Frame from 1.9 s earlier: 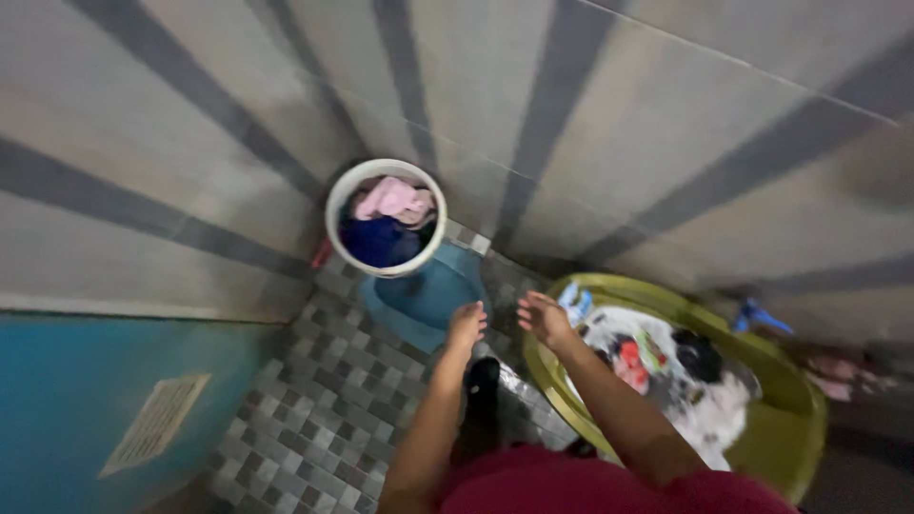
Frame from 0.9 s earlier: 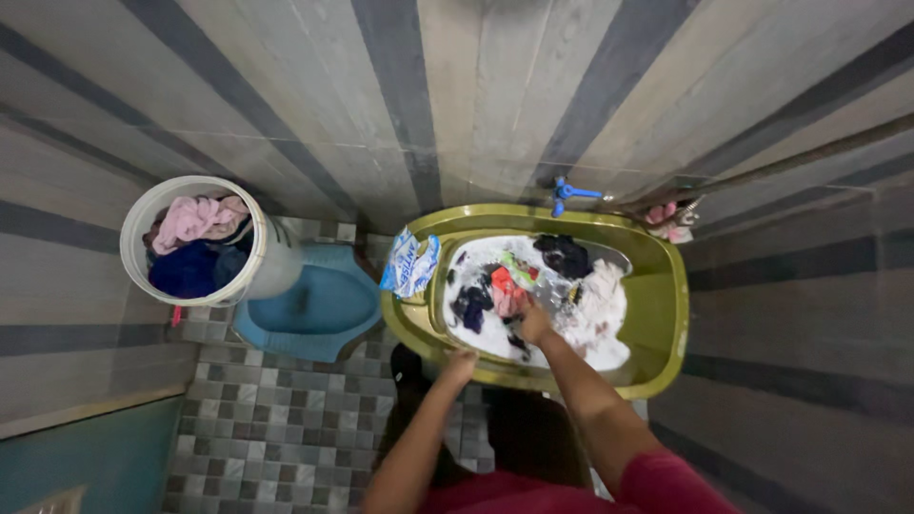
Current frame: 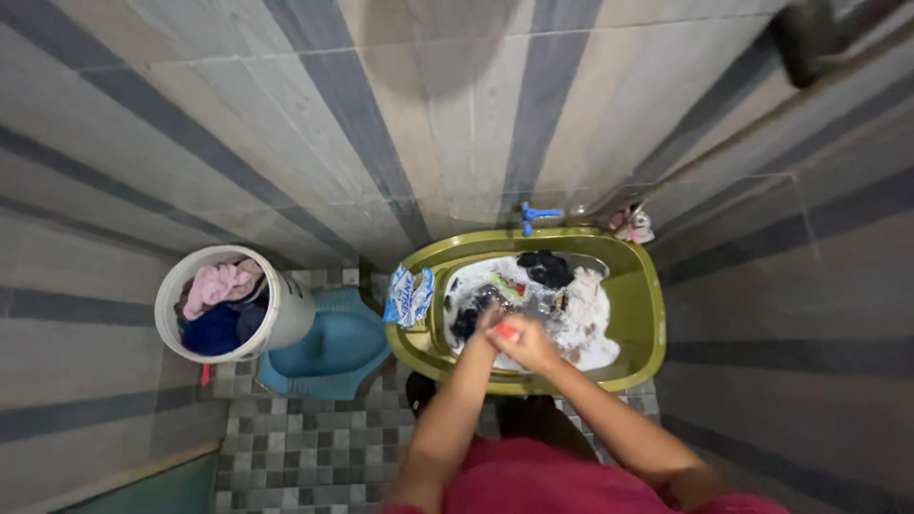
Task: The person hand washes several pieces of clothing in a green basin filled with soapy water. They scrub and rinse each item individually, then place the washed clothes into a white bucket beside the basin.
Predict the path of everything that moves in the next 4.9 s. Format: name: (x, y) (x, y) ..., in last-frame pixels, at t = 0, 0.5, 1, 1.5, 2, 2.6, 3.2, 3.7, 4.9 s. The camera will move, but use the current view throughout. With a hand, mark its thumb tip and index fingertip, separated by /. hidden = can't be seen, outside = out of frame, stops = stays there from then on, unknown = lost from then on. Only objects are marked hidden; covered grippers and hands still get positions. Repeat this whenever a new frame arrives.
red and pink small garment: (507, 331) (533, 313) (522, 282) (550, 289) (539, 268) (533, 279) (534, 274) (521, 308) (532, 288)
left hand: (497, 290)/(515, 299) (539, 287)/(546, 299) (516, 278)/(527, 291) (562, 271)/(575, 277) (545, 284)/(532, 266) (524, 259)/(543, 266) (513, 260)/(511, 260) (524, 274)/(538, 287) (538, 313)/(533, 307)
right hand: (494, 335)/(505, 337) (544, 277)/(529, 278) (516, 276)/(516, 285) (577, 253)/(564, 276) (545, 283)/(541, 275) (553, 243)/(549, 267) (525, 274)/(527, 263) (530, 260)/(530, 281) (538, 236)/(533, 270)

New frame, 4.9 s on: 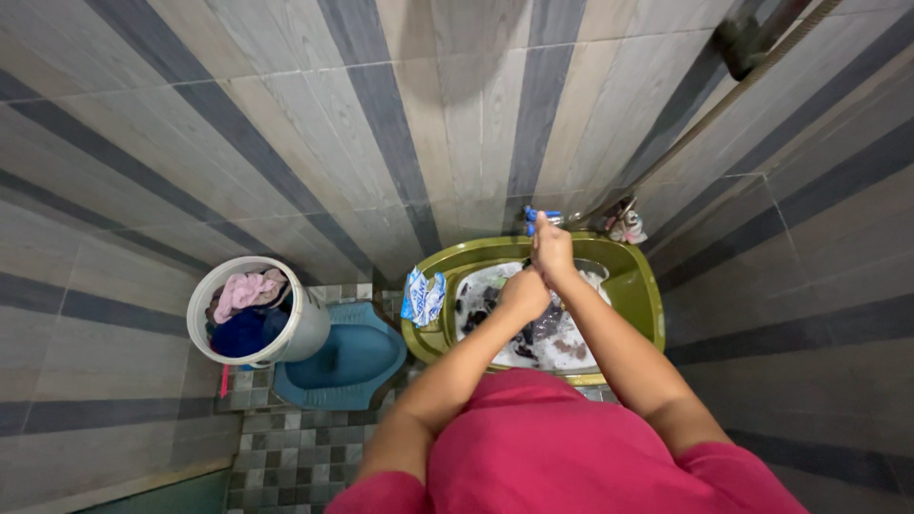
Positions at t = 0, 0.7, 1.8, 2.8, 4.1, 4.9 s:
red and pink small garment: (538, 271) (499, 268) (262, 333) stops
green underwear with printed waistband: hidden (517, 303) (517, 303) (517, 303) (536, 304) (571, 284)
left hand: (544, 283)/(540, 280) (499, 282)/(478, 265) (261, 391)/(262, 392) (462, 345)/(461, 346) (531, 259)/(554, 275) (589, 301)/(584, 300)
right hand: (541, 214)/(538, 245) (495, 239)/(486, 243) (245, 344)/(243, 320) (506, 319)/(504, 305) (552, 283)/(553, 286) (592, 227)/(583, 257)

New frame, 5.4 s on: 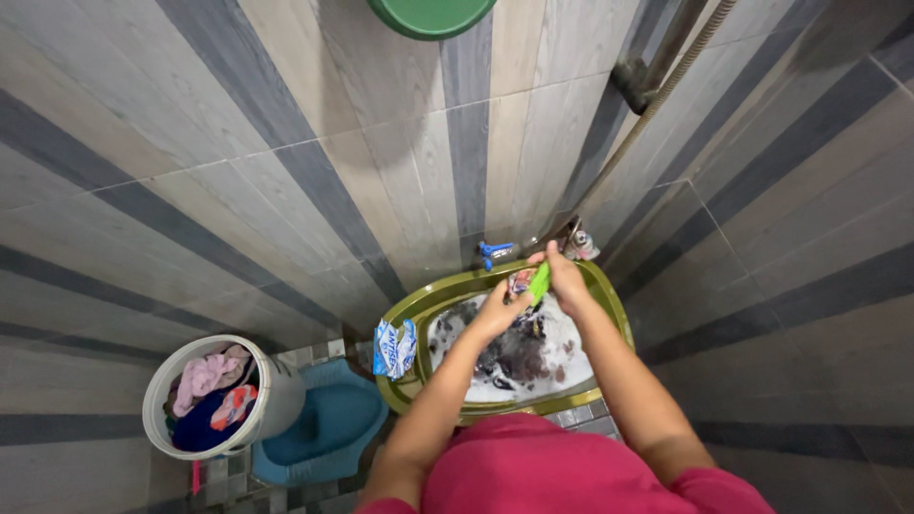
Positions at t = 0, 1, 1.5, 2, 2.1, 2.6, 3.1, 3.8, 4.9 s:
green underwear with printed waistband: (533, 283) (512, 302) (503, 323) (518, 326) (512, 332) (519, 373) (509, 328) (499, 332) (513, 280)
left hand: (529, 297)/(522, 282) (473, 270)/(471, 264) (464, 288)/(444, 272) (478, 328)/(473, 323) (481, 331)/(476, 332) (478, 349)/(475, 346) (479, 358)/(480, 358) (493, 306)/(506, 319) (527, 297)/(521, 293)
right hand: (554, 244)/(532, 261) (539, 309)/(540, 294) (542, 309)/(548, 299) (568, 303)/(560, 283) (544, 309)/(533, 293) (501, 341)/(502, 329) (516, 351)/(508, 337) (484, 327)/(496, 331) (497, 257)/(488, 252)

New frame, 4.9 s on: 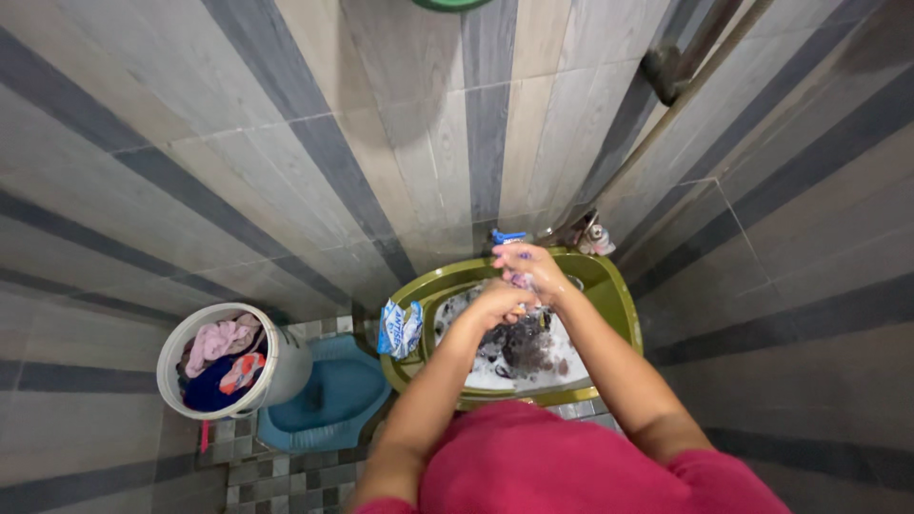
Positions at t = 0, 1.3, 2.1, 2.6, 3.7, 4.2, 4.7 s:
green underwear with printed waistband: (521, 280) (503, 293) (497, 295) (524, 301) (547, 332) (568, 328) (488, 332)
left hand: (534, 300)/(528, 296) (487, 271)/(490, 273) (494, 286)/(494, 270) (448, 292)/(452, 286) (481, 365)/(480, 361) (466, 364)/(465, 364) (476, 318)/(498, 326)
right hand: (506, 258)/(497, 251) (533, 280)/(535, 271) (508, 289)/(505, 283) (581, 277)/(584, 271) (552, 328)/(556, 315) (526, 355)/(532, 350) (490, 337)/(492, 332)

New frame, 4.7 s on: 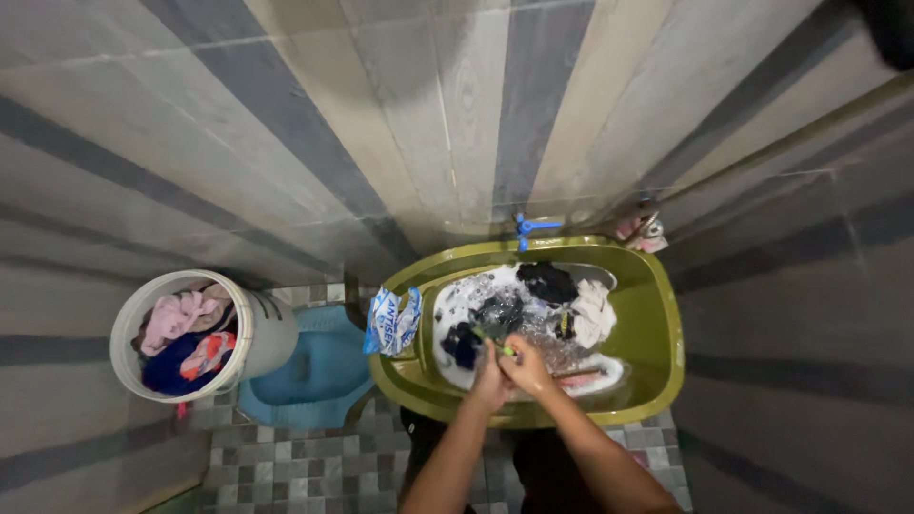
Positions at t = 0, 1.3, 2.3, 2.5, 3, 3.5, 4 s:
green underwear with printed waistband: (500, 350) (494, 338) (550, 302) (513, 324) (521, 312) (511, 343) (529, 342)
left hand: (486, 332)/(512, 341) (504, 288)/(534, 295) (505, 288)/(528, 300) (523, 281)/(541, 299) (500, 269)/(525, 276) (527, 304)/(551, 310) (506, 298)/(532, 308)
right hand: (502, 358)/(505, 352) (472, 348)/(479, 341) (498, 330)/(501, 318) (466, 366)/(480, 364) (516, 320)/(513, 281) (479, 359)/(492, 364) (536, 284)/(519, 300)

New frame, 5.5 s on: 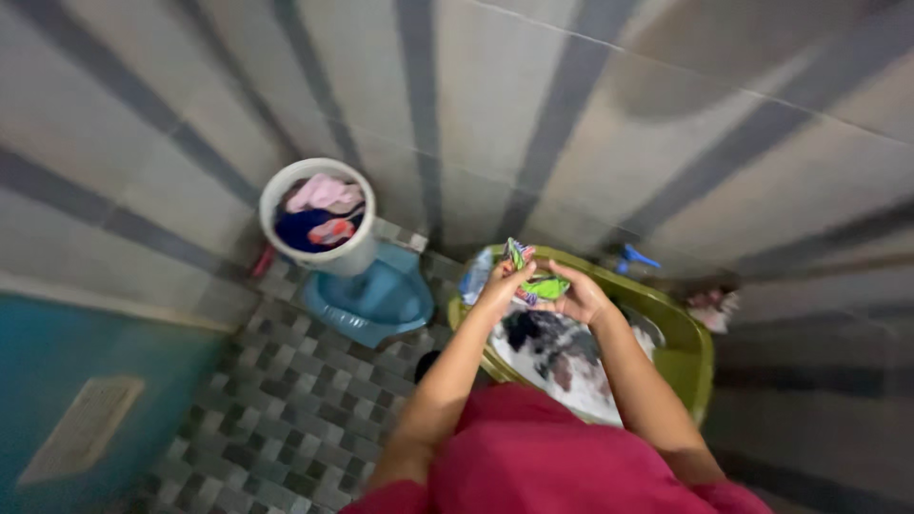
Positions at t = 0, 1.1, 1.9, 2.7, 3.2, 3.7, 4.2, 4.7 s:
green underwear with printed waistband: (534, 280) (353, 240) (323, 213) stops
white small garment: (644, 362) (644, 362) (644, 362) (644, 362) (633, 388) (617, 360) (668, 346) (666, 339)
left hand: (532, 267)/(536, 258) (328, 299)/(341, 300) (460, 297)/(469, 300) (581, 367)/(577, 363) (594, 374)/(589, 372) (637, 326)/(642, 342) (681, 339)/(689, 353) (677, 364)/(670, 362)
right hand: (555, 263)/(532, 263) (330, 232)/(326, 224) (538, 326)/(530, 331) (649, 390)/(658, 381) (601, 392)/(608, 387) (625, 366)/(632, 355) (721, 332)/(697, 314) (704, 293)/(685, 307)

